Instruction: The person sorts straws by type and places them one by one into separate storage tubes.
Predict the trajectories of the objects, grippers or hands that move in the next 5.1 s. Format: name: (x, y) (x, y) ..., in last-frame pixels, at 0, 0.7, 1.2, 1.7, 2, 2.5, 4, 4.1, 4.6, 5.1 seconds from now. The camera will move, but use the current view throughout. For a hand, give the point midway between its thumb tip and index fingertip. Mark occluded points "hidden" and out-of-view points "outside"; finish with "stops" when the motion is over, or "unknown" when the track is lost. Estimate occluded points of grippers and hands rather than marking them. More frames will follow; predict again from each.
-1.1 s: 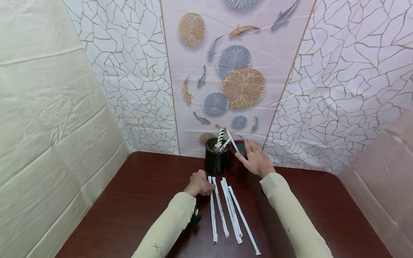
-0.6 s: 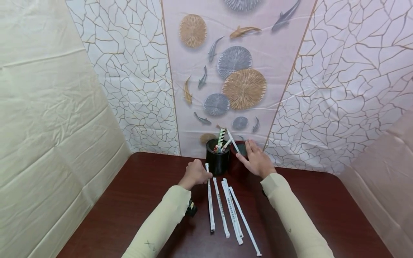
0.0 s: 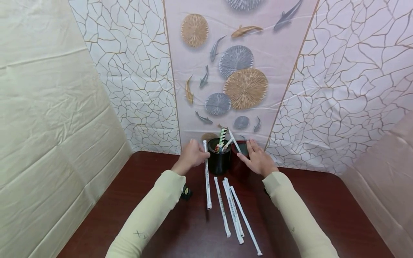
white paper-wrapped straw: (207, 175) (216, 139) (229, 124) (236, 122) (237, 129) (240, 142) hidden hidden hidden hidden
left hand: (210, 157) (219, 125) (231, 110) (237, 112) (239, 118) (242, 128) (221, 159) (220, 164) (219, 185) (220, 189)

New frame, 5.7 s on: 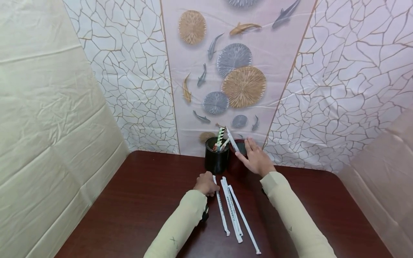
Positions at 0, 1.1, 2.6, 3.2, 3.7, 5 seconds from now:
white paper-wrapped straw with print: (221, 206) (217, 199) (210, 141) (225, 124) (234, 125) (234, 146)
left hand: (220, 187) (218, 182) (211, 130) (226, 115) (236, 117) (233, 127)

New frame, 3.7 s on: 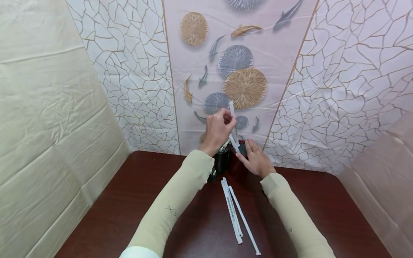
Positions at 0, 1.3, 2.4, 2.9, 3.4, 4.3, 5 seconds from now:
white paper-wrapped straw with print: (234, 126) (235, 146) hidden hidden hidden hidden hidden
white paper-wrapped straw with print: (230, 211) (230, 211) (230, 211) (230, 211) (230, 211) (226, 211) (224, 202)
left hand: (237, 118) (234, 128) (223, 163) (224, 182) (226, 189) (227, 189) (226, 180)

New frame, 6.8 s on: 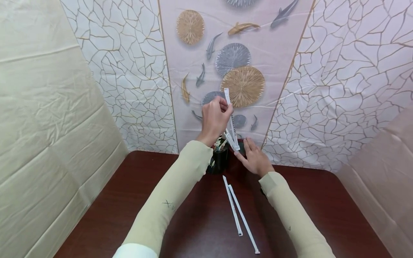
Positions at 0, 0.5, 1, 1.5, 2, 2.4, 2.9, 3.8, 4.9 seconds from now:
white paper-wrapped straw with print: (232, 120) (235, 124) (235, 145) hidden hidden hidden hidden hidden hidden
left hand: (234, 106) (237, 113) (239, 126) (232, 124) (229, 148) (228, 166) (228, 181) (232, 190) (230, 188)

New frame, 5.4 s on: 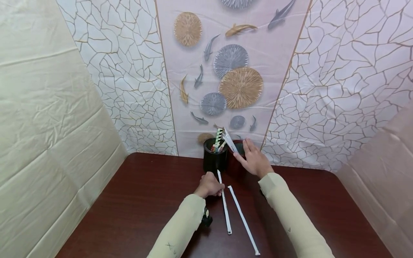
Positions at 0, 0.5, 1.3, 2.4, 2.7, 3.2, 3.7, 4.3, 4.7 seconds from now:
white paper-wrapped straw: (225, 202) (219, 196) (214, 157) (233, 118) (235, 126) (233, 145) hidden hidden hidden
left hand: (226, 188) (222, 182) (217, 145) (236, 113) (238, 121) (235, 125) (237, 140) (236, 171) (237, 188)

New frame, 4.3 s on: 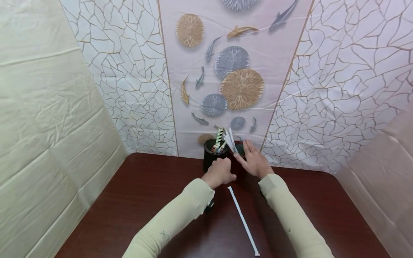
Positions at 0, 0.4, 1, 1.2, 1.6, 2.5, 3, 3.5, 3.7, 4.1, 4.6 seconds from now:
long white paper-wrapped straw: (243, 221) (243, 221) (243, 221) (244, 221) (241, 221) (232, 213) (219, 199) (211, 167) (214, 150) (225, 127) hidden
left hand: (237, 172) (238, 188) (238, 195) (238, 194) (234, 191) (226, 184) (215, 173) (209, 144) (210, 129) (222, 109) unknown

